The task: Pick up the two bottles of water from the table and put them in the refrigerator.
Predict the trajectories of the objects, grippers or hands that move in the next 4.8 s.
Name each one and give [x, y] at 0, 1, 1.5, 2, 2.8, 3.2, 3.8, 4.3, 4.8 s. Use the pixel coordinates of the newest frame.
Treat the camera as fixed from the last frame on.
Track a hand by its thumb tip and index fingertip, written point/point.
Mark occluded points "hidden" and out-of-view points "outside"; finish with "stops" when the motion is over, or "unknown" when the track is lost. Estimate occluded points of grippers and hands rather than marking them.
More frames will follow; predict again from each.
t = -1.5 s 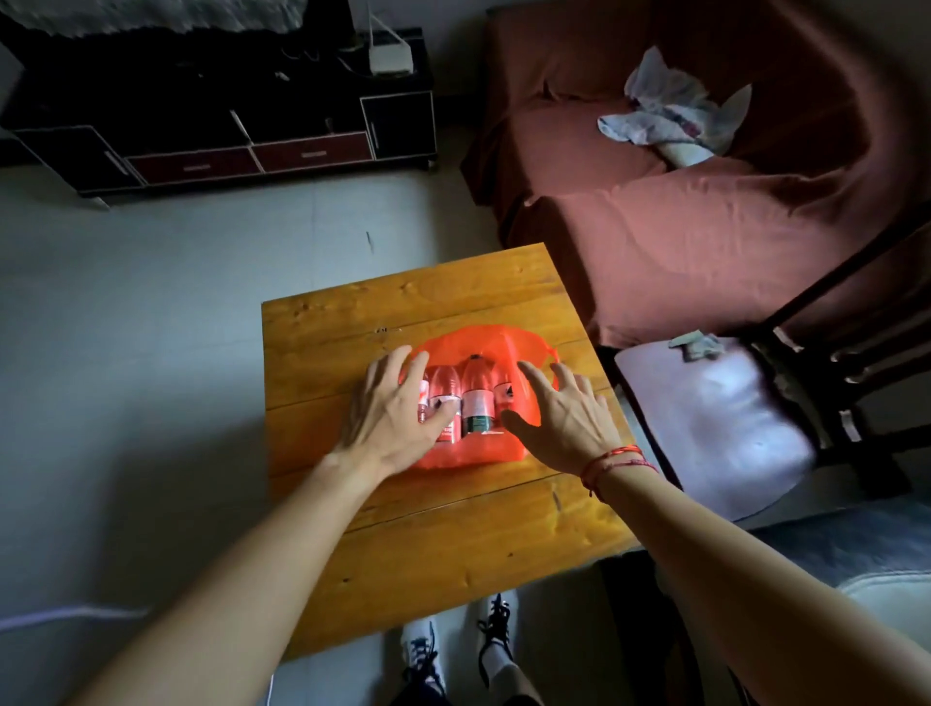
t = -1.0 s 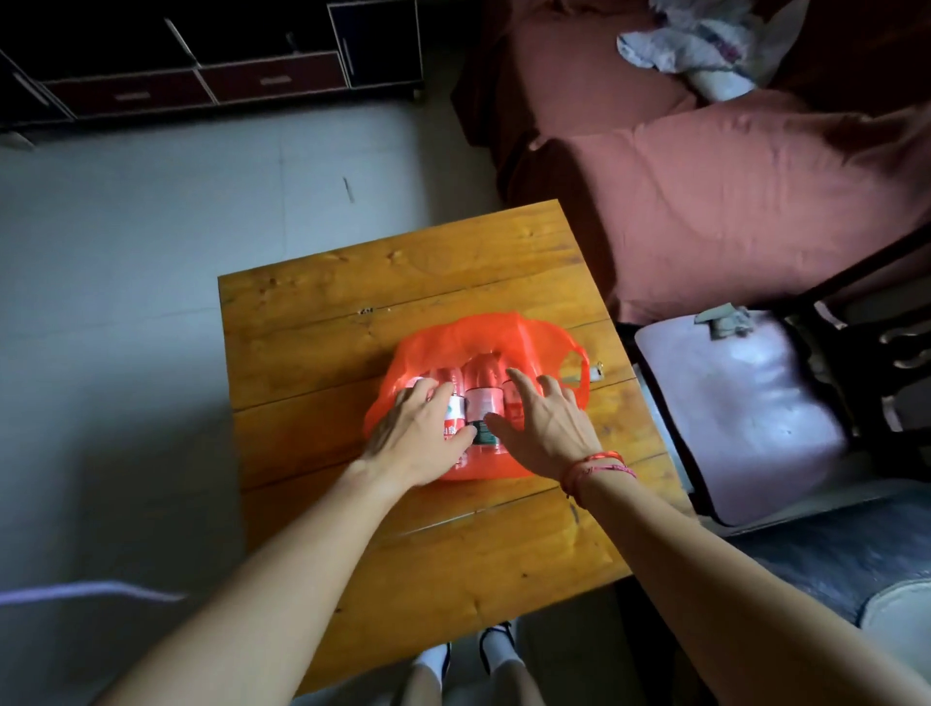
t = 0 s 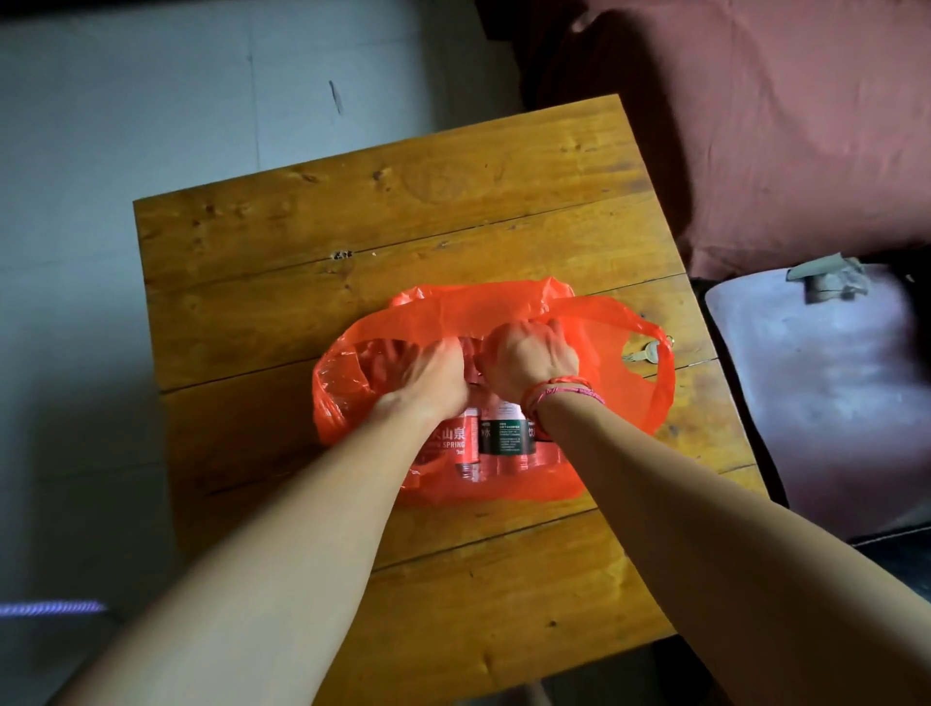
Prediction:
red-capped water bottle with red label: [457, 419] [470, 426] [474, 439] hidden hidden hidden hidden hidden hidden
green-capped water bottle with green label: [506, 413] [530, 423] [545, 453] hidden hidden hidden hidden hidden hidden
left hand: [486, 390]/[469, 352] [491, 456]/[455, 369] [497, 483]/[464, 400] [585, 436]/[333, 32] unknown
right hand: [474, 343]/[494, 353] [488, 447]/[531, 379] [504, 493]/[545, 422] [751, 475]/[844, 152] unknown

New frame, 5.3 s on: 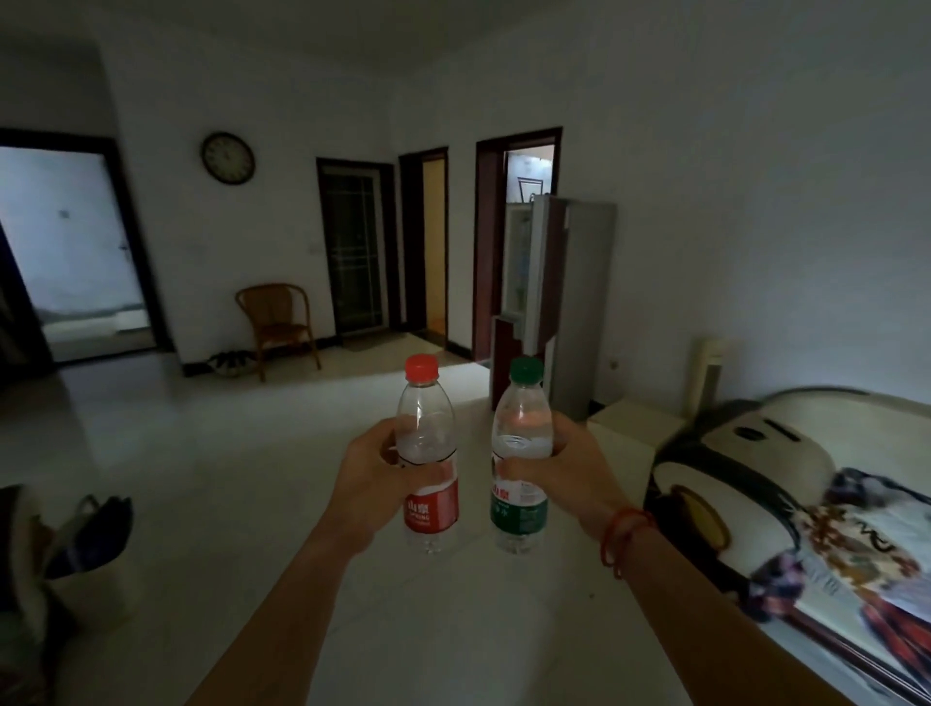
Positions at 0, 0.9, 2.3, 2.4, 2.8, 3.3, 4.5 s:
red-capped water bottle with red label: [428, 454] [391, 355] [396, 282] [398, 278] [401, 271] [414, 264] [496, 260]
green-capped water bottle with green label: [521, 456] [445, 356] [424, 283] [426, 280] [426, 274] [435, 270] [507, 262]
left hand: [449, 468]/[432, 424] [403, 362]/[395, 339] [401, 285]/[397, 275] [402, 281]/[399, 271] [406, 273]/[402, 265] [417, 265]/[417, 260] [496, 263]/[499, 257]
right hand: [497, 468]/[509, 428] [433, 359]/[440, 340] [416, 282]/[426, 278] [417, 279]/[427, 275] [419, 275]/[427, 269] [428, 269]/[436, 265] [503, 264]/[509, 258]

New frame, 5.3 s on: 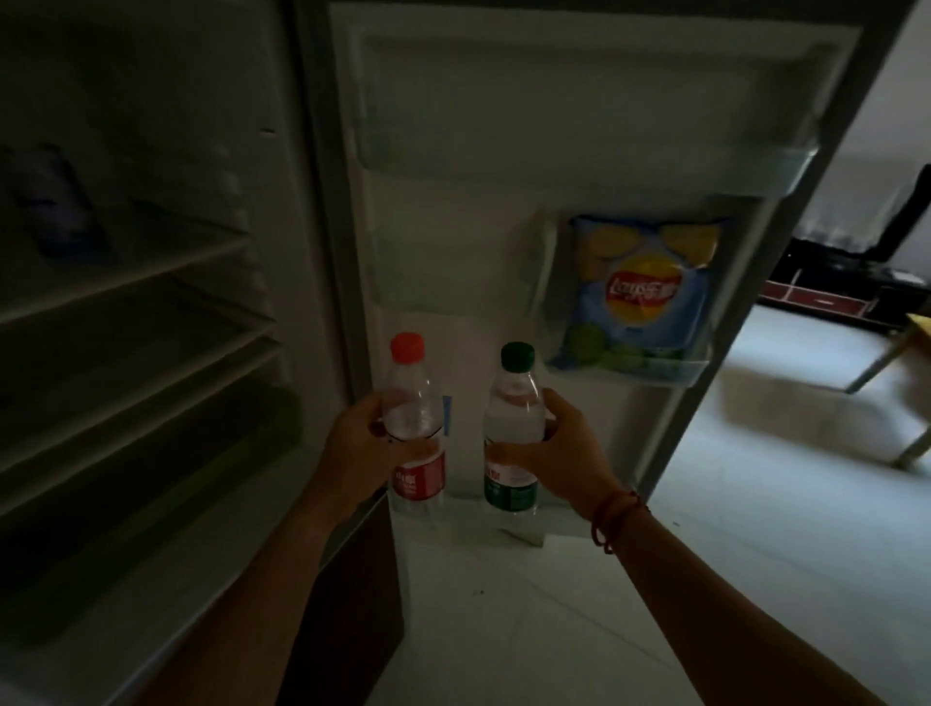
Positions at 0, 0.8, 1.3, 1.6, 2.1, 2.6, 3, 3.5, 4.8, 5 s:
red-capped water bottle with red label: [415, 429] [428, 407] [456, 429] [484, 440] [540, 446] [558, 451] [557, 458] [561, 463] [548, 460] [552, 459]
green-capped water bottle with green label: [514, 435] [494, 416] [511, 440] [545, 452] [598, 456] [602, 458] [603, 470] stops
left hand: [436, 451]/[417, 402] [445, 430]/[427, 387] [475, 450]/[453, 404] [502, 463]/[484, 422] [557, 470]/[538, 428] [576, 475]/[556, 432] [575, 481]/[553, 440] [578, 491]/[558, 445] [568, 489]/[547, 443] [568, 487]/[545, 441]
right hand: [487, 450]/[510, 404] [469, 435]/[492, 392] [489, 457]/[510, 419] [522, 469]/[546, 430] [573, 470]/[600, 432] [578, 474]/[603, 437] [580, 486]/[602, 450] [582, 482]/[603, 453] [582, 486]/[605, 452] [589, 486]/[614, 444]

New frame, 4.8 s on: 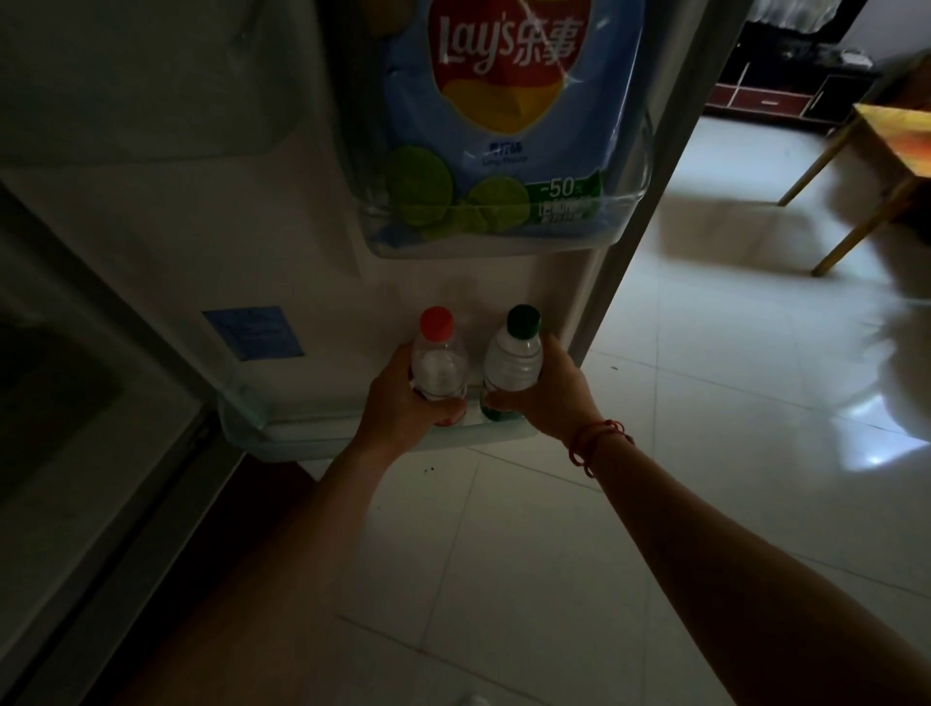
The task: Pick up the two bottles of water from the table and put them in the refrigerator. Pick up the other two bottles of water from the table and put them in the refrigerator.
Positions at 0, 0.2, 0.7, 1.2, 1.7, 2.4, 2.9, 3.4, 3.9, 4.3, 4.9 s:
red-capped water bottle with red label: [439, 370] [441, 371] [439, 399] [439, 399] [439, 399] [439, 399] hidden hidden hidden hidden hidden
left hand: [467, 405]/[437, 347] [463, 406]/[431, 347] [410, 443]/[369, 377] [390, 472]/[333, 378] [596, 410]/[521, 281] outside outside outside outside outside outside
right hand: [485, 395]/[515, 344] [491, 399]/[523, 334] [510, 421]/[560, 325] [518, 451]/[563, 335] [723, 419]/[782, 286] outside unknown

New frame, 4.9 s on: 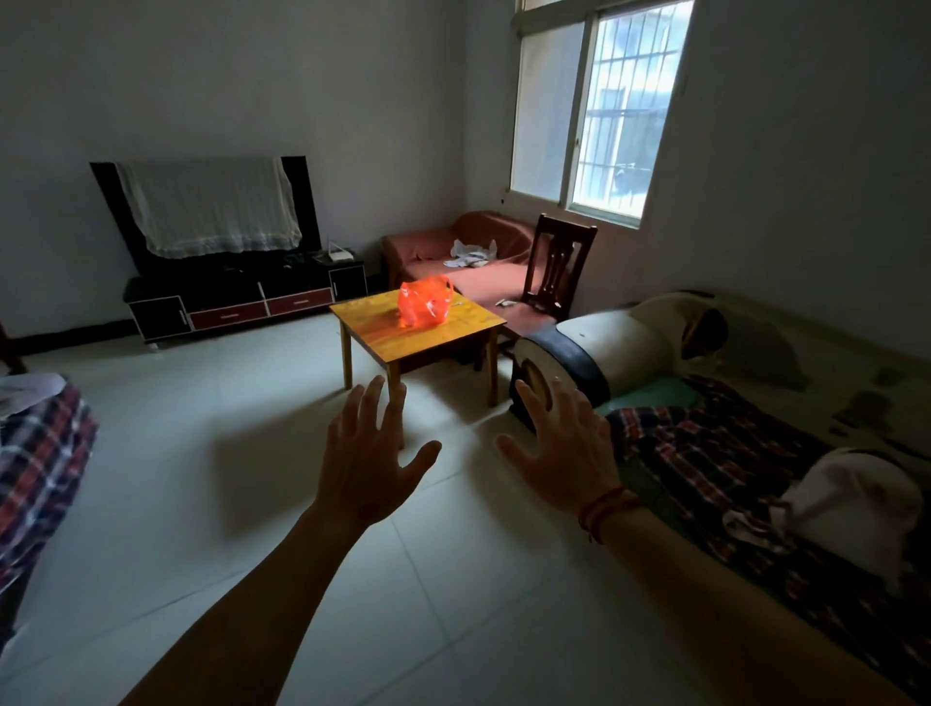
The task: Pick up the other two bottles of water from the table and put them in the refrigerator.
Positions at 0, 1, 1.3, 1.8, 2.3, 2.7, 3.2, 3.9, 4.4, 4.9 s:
left hand: [435, 444]/[400, 392] [446, 277]/[429, 265] [449, 259]/[433, 250] [428, 249]/[414, 243] [425, 246]/[412, 248] [427, 256]/[416, 259] [426, 281]/[419, 280] [419, 298]/[410, 300] stops
right hand: [501, 435]/[523, 382] [475, 277]/[483, 261] [474, 262]/[481, 248] [451, 251]/[455, 245] [439, 251]/[443, 244] [437, 262]/[438, 256] [431, 282]/[430, 277] [431, 297]/[433, 298] stops

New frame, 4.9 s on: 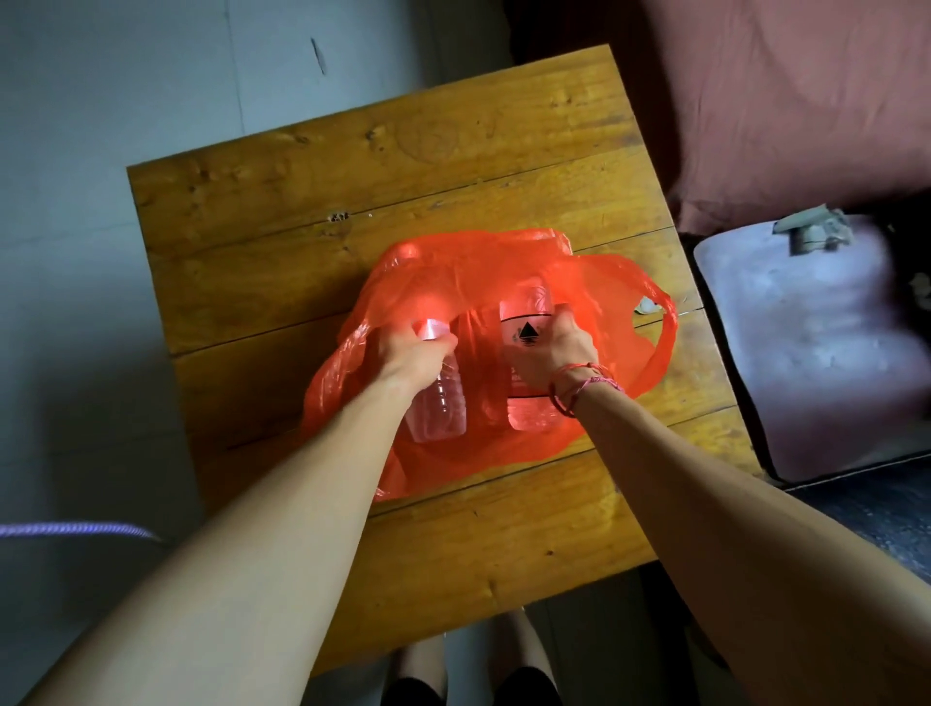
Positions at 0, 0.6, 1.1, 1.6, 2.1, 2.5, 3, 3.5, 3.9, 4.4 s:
white-capped clear water bottle: [432, 367] [464, 441] hidden hidden hidden hidden hidden hidden hidden hidden
red-capped water bottle with red label: [531, 357] [560, 414] [812, 401] hidden hidden hidden hidden hidden hidden hidden
left hand: [454, 336]/[424, 326] [532, 373]/[466, 353] [610, 371]/[537, 299] unknown
right hand: [501, 348]/[546, 326] [520, 377]/[539, 394] [767, 380]/[720, 363] unknown

